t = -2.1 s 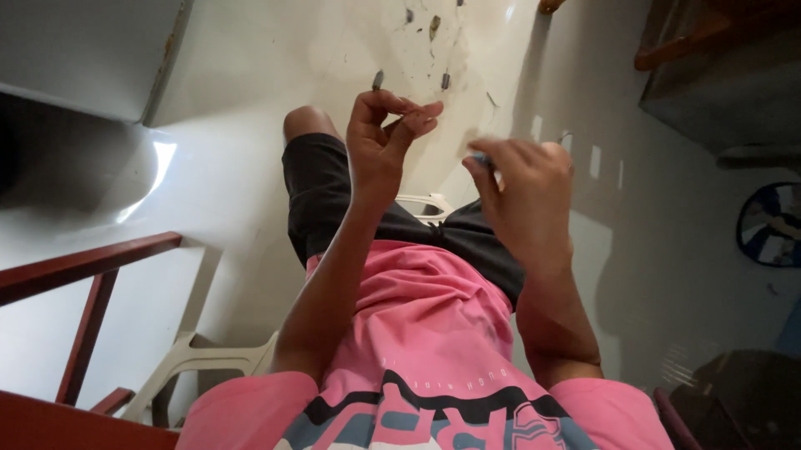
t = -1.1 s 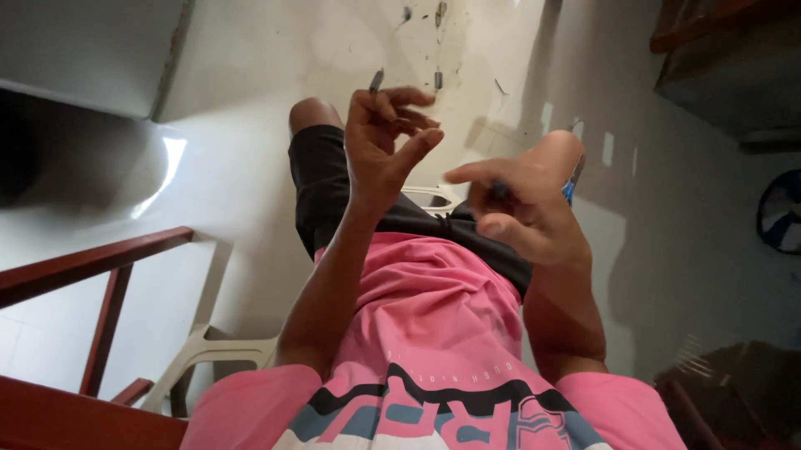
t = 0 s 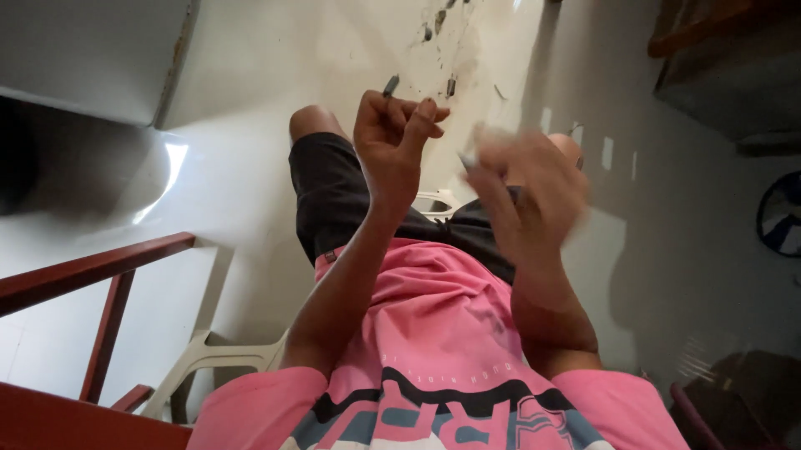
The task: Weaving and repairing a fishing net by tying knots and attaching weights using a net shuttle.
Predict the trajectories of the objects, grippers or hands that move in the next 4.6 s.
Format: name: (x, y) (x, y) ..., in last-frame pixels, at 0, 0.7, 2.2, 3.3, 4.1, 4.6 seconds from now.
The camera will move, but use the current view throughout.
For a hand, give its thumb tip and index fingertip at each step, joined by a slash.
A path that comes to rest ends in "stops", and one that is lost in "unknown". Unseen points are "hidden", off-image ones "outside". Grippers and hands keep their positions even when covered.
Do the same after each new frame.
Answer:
fishing net with weighted line: (451, 85) (446, 80) (460, 85) (498, 74) (492, 74) (454, 87)
blue net shuttle: (482, 172) (444, 116) (476, 208) (575, 161) (531, 150) (572, 143)
small blue-handled scissors: (566, 194) (566, 194) (566, 194) (545, 162) (511, 134) (520, 143)
left hand: (427, 103)/(401, 123) (430, 96)/(412, 125) (452, 111)/(408, 124) (493, 113)/(464, 126) (483, 115)/(454, 123) (426, 116)/(409, 118)
right hand: (474, 167)/(477, 170) (448, 114)/(449, 113) (467, 195)/(447, 182) (546, 129)/(536, 114) (501, 120)/(493, 111) (516, 118)/(523, 117)

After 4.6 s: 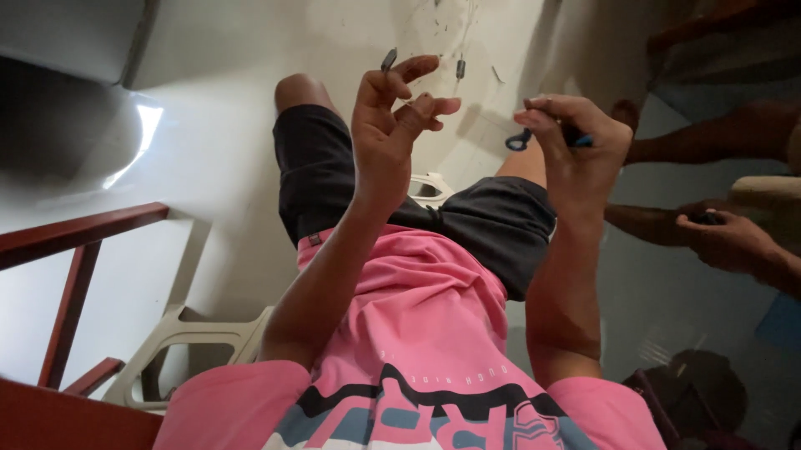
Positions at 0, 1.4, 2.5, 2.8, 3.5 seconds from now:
fishing net with weighted line: (459, 69) (441, 52) hidden hidden outside
blue net shuttle: (579, 140) (491, 157) (614, 111) hidden hidden
small blue-handled scissors: (526, 136) (460, 128) (562, 135) (575, 141) (562, 192)
left hand: (426, 99)/(407, 100) (398, 111)/(406, 93) (403, 56)/(398, 51) outside outside
right hand: (523, 108)/(529, 108) (438, 123)/(449, 119) (597, 82)/(580, 84) (576, 136)/(571, 138) (607, 156)/(617, 140)

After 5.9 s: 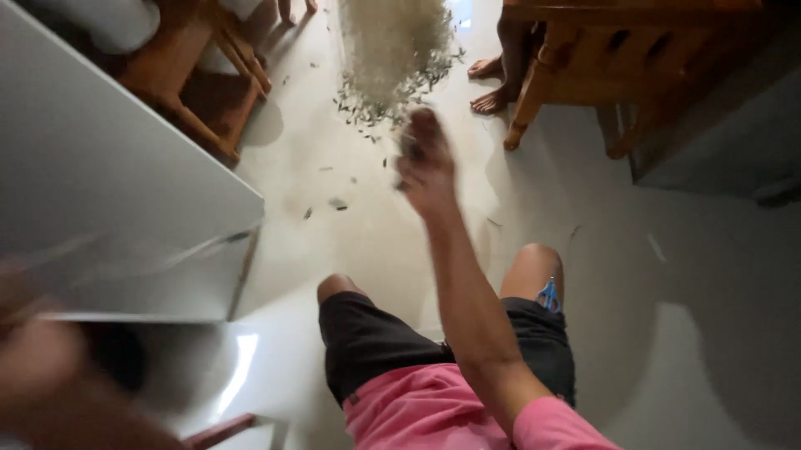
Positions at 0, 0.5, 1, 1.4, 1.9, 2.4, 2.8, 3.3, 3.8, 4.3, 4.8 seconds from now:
fishing net with weighted line: (390, 63) (404, 103) (394, 109) (389, 113) (366, 124) (355, 133) (352, 132) (352, 121) (345, 112) (345, 104) (340, 115)
blue net shuttle: (409, 169) (548, 227) (541, 246) (527, 242) (508, 236) (497, 233) (492, 212) (444, 206) (424, 204) (411, 190) (439, 229)
right hand: (419, 135)/(422, 118) (578, 194)/(560, 196) (562, 210)/(549, 213) (505, 221)/(530, 223) (484, 215)/(510, 210) (469, 210)/(491, 194) (441, 194)/(458, 185) (409, 203)/(399, 197) (389, 200)/(386, 202) (375, 193)/(372, 184) (400, 215)/(397, 210)

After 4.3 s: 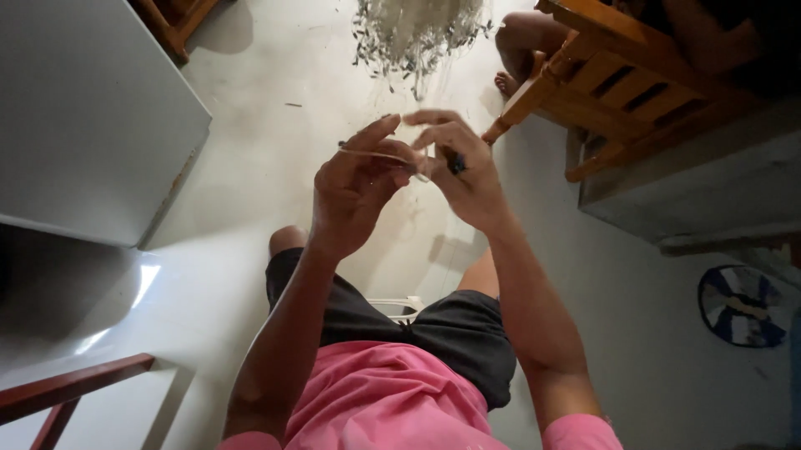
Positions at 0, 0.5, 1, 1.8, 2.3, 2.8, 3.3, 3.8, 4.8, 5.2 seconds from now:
fishing net with weighted line: (416, 37) (408, 49) (409, 74) (416, 78) (403, 74) (393, 80) (389, 109) (395, 139) (414, 148) (414, 159)
blue net shuttle: (456, 162) (479, 215) (477, 232) (456, 211) (443, 198) (443, 204) (433, 213) (441, 224) (468, 234) (472, 230)
left hand: (406, 170)/(394, 119) (398, 164)/(368, 113) (415, 191)/(374, 138) (407, 166)/(368, 132) (404, 163)/(370, 117) (395, 164)/(358, 122) (386, 183)/(364, 143) (395, 192)/(385, 155) (415, 183)/(383, 152) (417, 207)/(406, 184)
right hand: (414, 154)/(411, 143) (439, 188)/(437, 181) (435, 205)/(435, 200) (434, 166)/(426, 175) (423, 168)/(417, 171) (412, 179)/(415, 183) (403, 186)/(402, 167) (417, 183)/(411, 177) (432, 197)/(436, 199) (437, 205)/(440, 206)

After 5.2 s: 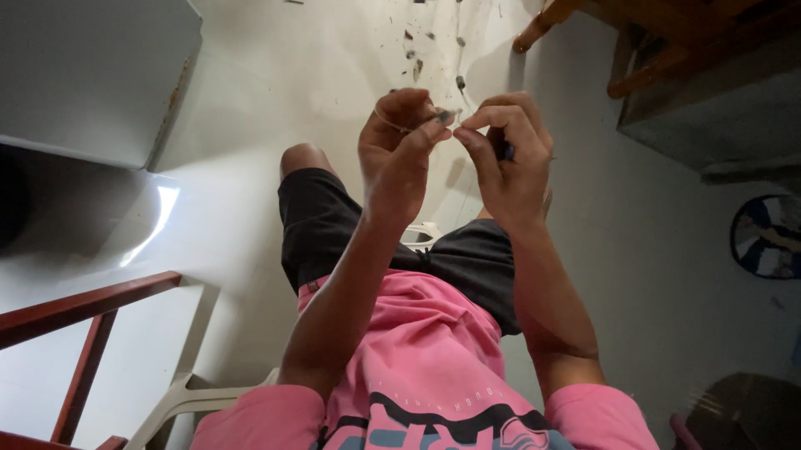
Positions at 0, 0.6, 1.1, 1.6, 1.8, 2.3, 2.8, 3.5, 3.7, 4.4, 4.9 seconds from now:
fishing net with weighted line: (438, 56) (418, 72) (418, 63) (413, 58) (414, 62) (475, 78) (457, 118) outside outside (500, 36) outside
blue net shuttle: (507, 151) (528, 161) (469, 138) (454, 132) (461, 149) (515, 183) (511, 179) (661, 184) (713, 186) (656, 170) (667, 165)
left hand: (440, 122)/(426, 92) (436, 123)/(413, 83) (389, 112)/(392, 89) (375, 97)/(390, 83) (381, 98)/(390, 83) (481, 130)/(441, 135) (420, 146)/(397, 155) outside (265, 6)/outside (291, 65)/(256, 32) (314, 102)/(248, 51)
right hand: (465, 119)/(469, 120) (487, 127)/(490, 140) (436, 122)/(440, 117) (430, 105)/(438, 98) (454, 117)/(462, 111) (501, 152)/(509, 165) (538, 143)/(532, 138) outside outside (699, 136)/(708, 129) (701, 132)/(707, 124)

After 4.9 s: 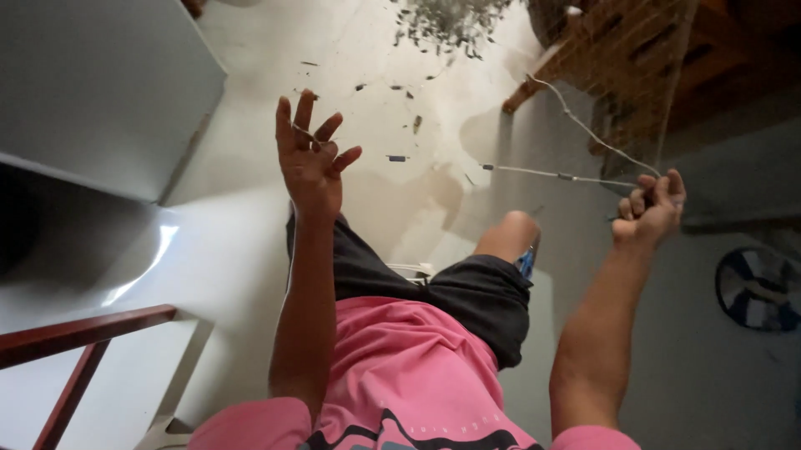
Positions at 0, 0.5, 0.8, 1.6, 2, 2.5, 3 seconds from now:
fishing net with weighted line: (457, 44) (467, 7) (449, 33) (439, 18) (443, 15) (467, 6) outside
blue net shuttle: (641, 210) (602, 208) (587, 210) (571, 207) (568, 212) (558, 223) (359, 198)
left hand: (335, 144)/(285, 101) (279, 126)/(197, 80) (249, 103)/(184, 65) (243, 124)/(160, 58) (238, 133)/(131, 54) (201, 123)/(59, 30) (270, 181)/(301, 174)
right hand: (667, 182)/(671, 175) (624, 177)/(627, 171) (609, 177)/(612, 171) (591, 174)/(591, 168) (589, 179)/(589, 175) (581, 189)/(569, 182) (335, 168)/(328, 162)

